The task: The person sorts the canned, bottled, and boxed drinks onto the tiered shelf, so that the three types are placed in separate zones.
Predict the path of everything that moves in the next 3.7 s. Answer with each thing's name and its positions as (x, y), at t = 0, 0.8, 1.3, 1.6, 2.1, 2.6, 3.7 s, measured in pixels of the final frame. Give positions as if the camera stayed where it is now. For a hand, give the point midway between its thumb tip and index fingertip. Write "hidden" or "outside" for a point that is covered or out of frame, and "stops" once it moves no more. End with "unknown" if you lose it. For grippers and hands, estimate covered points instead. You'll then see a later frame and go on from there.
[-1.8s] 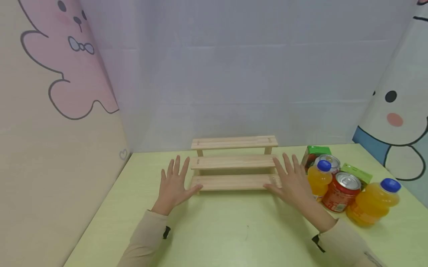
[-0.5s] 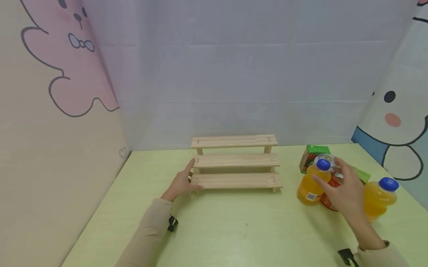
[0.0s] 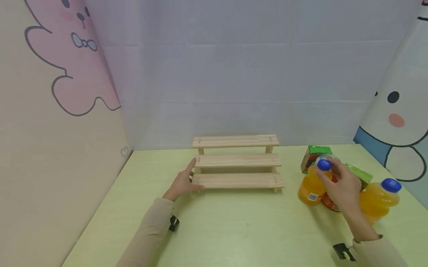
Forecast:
orange juice bottle with blue cap: (316, 183) (310, 181) (287, 158) (275, 149) (264, 138) (253, 130) (233, 126)
right hand: (321, 165) (316, 162) (293, 135) (278, 125) (265, 114) (253, 107) (230, 105)

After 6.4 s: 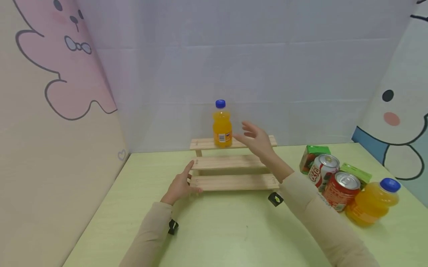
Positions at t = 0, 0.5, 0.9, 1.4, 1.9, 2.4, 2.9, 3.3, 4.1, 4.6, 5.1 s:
right hand: (237, 128) (246, 136) (256, 144) (266, 150) (277, 157) (290, 165) (321, 183) (351, 192) (383, 195) (389, 197) (377, 197)

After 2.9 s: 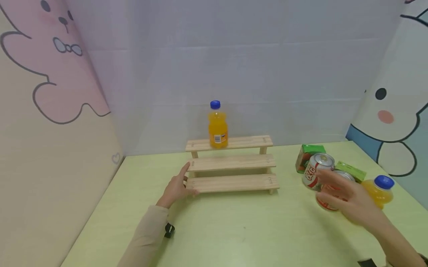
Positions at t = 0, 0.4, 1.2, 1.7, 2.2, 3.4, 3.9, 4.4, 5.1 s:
orange juice bottle with blue cap: (377, 194) (377, 194) (377, 194) (377, 194) (369, 201) (379, 207) hidden hidden (340, 188)
right hand: (317, 182) (346, 190) (378, 192) (383, 194) (372, 195) (376, 197) unknown

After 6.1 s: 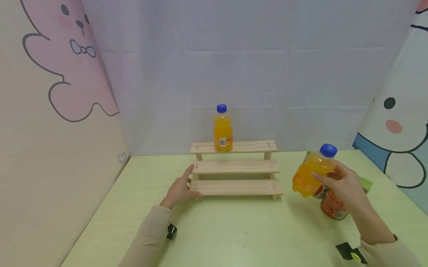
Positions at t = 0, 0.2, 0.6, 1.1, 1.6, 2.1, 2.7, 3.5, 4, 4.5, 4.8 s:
orange juice bottle with blue cap: (313, 172) (308, 168) (300, 159) (291, 150) (284, 139) (276, 134) (269, 131) (256, 128) (250, 128) (247, 129) (246, 129)
right hand: (315, 166) (310, 162) (300, 152) (291, 143) (284, 132) (276, 127) (268, 124) (255, 122) (249, 121) (245, 122) (244, 122)

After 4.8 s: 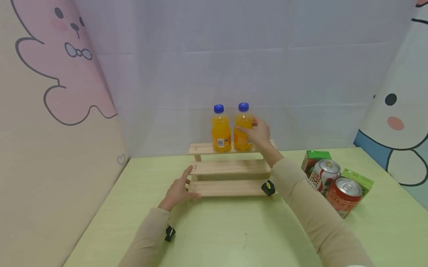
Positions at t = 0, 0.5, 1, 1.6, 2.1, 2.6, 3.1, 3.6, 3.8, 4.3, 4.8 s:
right hand: (242, 122) (247, 122) (263, 128) (276, 136) (290, 145) (308, 156) (326, 169) (350, 185) (355, 190) (349, 194) (347, 193)

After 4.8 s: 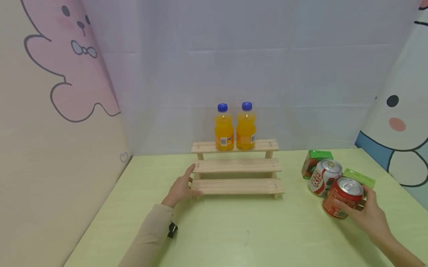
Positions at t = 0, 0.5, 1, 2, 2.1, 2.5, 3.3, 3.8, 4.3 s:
red drink can: (343, 198) (338, 200) (336, 197) (316, 180) (313, 179) (300, 174) (278, 167) (270, 162) (263, 158)
right hand: (348, 193) (343, 195) (340, 192) (319, 175) (316, 174) (303, 169) (282, 161) (272, 155) (264, 151)

